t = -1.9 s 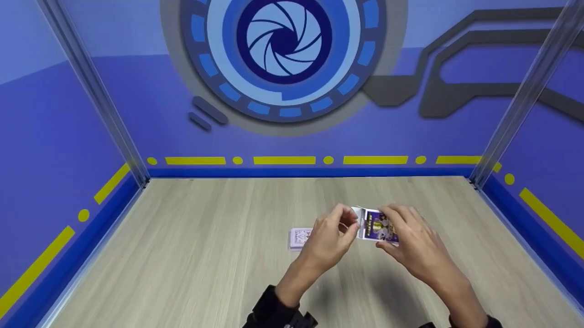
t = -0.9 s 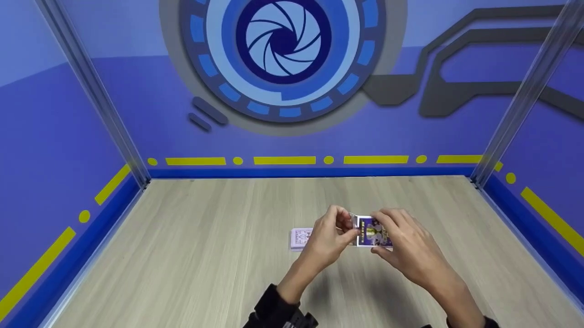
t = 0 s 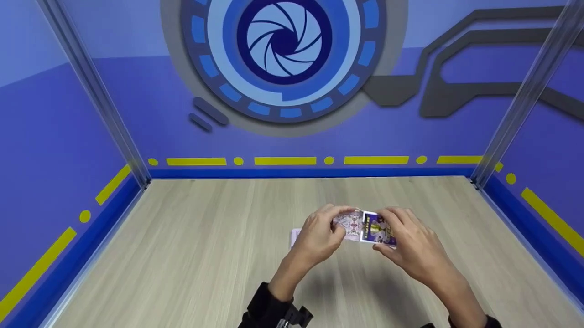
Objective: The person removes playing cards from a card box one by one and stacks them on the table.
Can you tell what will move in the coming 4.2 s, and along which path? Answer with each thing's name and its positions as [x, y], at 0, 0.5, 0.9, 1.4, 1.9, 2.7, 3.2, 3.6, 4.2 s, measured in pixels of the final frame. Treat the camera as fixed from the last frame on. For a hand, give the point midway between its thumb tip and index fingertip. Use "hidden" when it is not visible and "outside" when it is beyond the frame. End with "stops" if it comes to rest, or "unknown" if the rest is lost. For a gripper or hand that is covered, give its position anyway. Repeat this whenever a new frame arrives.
purple card box: [380, 229] [380, 230] [384, 228] [394, 221] [397, 221] [395, 222] stops
pink-backed playing card: [345, 225] [345, 228] [348, 226] [320, 215] [308, 222] [308, 233] stops
left hand: [350, 222] [353, 232] [349, 228] [325, 216] [313, 224] [311, 236] [313, 241] [313, 242] [316, 224]
right hand: [378, 234] [378, 235] [383, 233] [394, 226] [397, 225] [395, 226] stops

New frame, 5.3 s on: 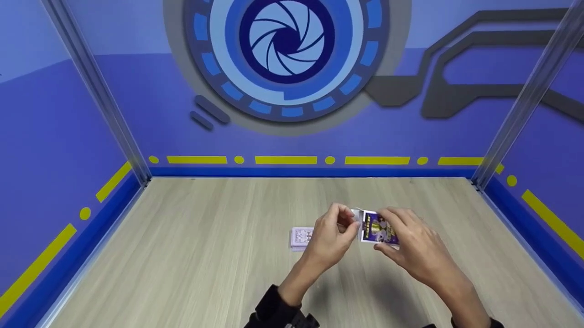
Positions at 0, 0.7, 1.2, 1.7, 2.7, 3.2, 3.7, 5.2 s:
purple card box: [380, 228] [376, 231] [381, 228] [383, 227] [400, 221] stops
pink-backed playing card: hidden [354, 231] [348, 225] [347, 225] [318, 210] [307, 216] [309, 226] [311, 237]
left hand: [359, 224] [357, 229] [349, 219] [351, 230] [321, 213] [311, 220] [312, 232] [311, 245]
right hand: [378, 234] [376, 236] [380, 232] [381, 232] [399, 226] stops

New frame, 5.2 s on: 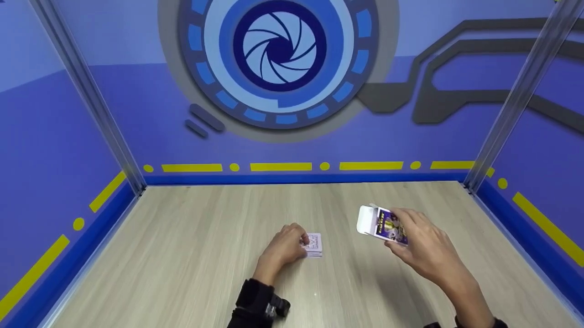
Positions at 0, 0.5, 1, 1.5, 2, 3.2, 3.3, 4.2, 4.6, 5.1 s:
purple card box: [391, 226] [391, 225] [386, 226] [377, 230] [375, 234] [377, 231] [376, 230] [378, 229] [387, 224] [391, 221]
pink-backed playing card: hidden hidden hidden hidden hidden [343, 227] [343, 227] [342, 226] [324, 219] [310, 221]
left hand: [307, 251] [314, 235] [338, 218] [355, 228] [354, 230] [346, 223] [347, 224] [342, 229] [324, 220] [313, 225]
right hand: [390, 230] [390, 230] [386, 231] [378, 236] [373, 239] [375, 235] [376, 235] [377, 235] [387, 229] [392, 227]

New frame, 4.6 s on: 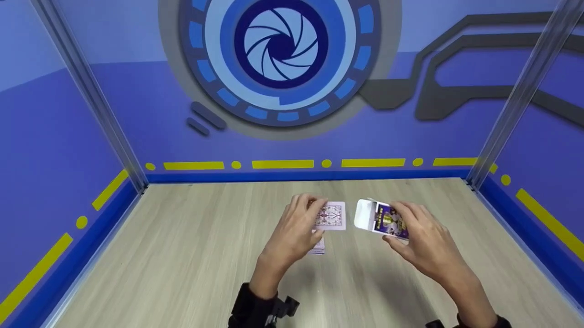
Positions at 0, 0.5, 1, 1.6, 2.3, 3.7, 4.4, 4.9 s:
purple card box: [390, 220] [394, 218] [394, 219] [393, 220] [390, 221] [392, 220] [385, 226] [380, 230]
pink-backed playing card: [327, 216] [313, 218] [308, 224] [306, 233] [307, 238] stops
left hand: [327, 217] [315, 223] [311, 229] [307, 239] [309, 245] [317, 210] [357, 225] [359, 233]
right hand: [390, 226] [394, 224] [395, 225] [393, 226] [391, 227] [392, 226] [384, 231] [378, 235]

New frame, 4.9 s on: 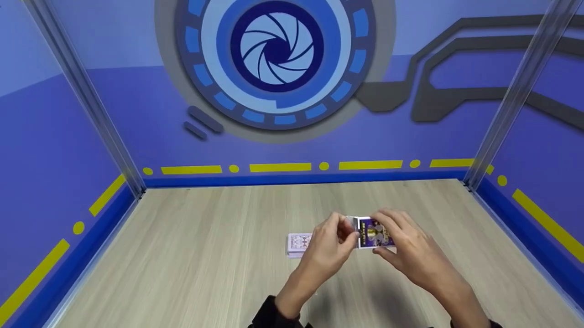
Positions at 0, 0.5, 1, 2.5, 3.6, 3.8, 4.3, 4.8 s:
purple card box: [377, 232] [374, 234] [377, 232] [377, 232] [391, 221] stops
pink-backed playing card: hidden hidden [351, 233] [342, 232] [306, 219] [304, 226] [306, 234] [306, 240]
left hand: [356, 235] [355, 237] [352, 234] [354, 236] [306, 222] [305, 228] [304, 242] [304, 246]
right hand: [375, 237] [372, 240] [375, 238] [375, 237] [391, 227] stops

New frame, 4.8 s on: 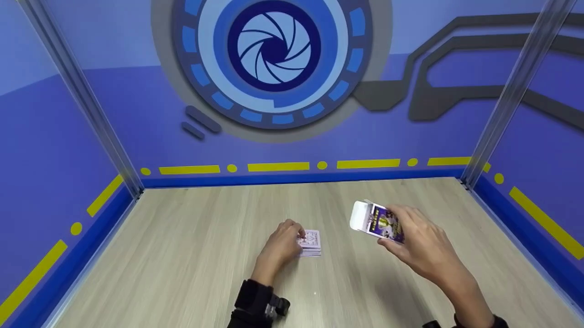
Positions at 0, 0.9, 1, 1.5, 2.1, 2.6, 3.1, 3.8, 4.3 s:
purple card box: [386, 222] [386, 222] [386, 222] [382, 225] [373, 231] [371, 232] [368, 235] [373, 229] [375, 229]
left hand: [302, 245] [306, 236] [308, 229] [339, 217] [353, 231] [351, 233] [349, 235] [343, 223] [347, 231]
right hand: [385, 228] [385, 228] [385, 227] [381, 230] [371, 236] [369, 237] [366, 240] [372, 234] [372, 234]

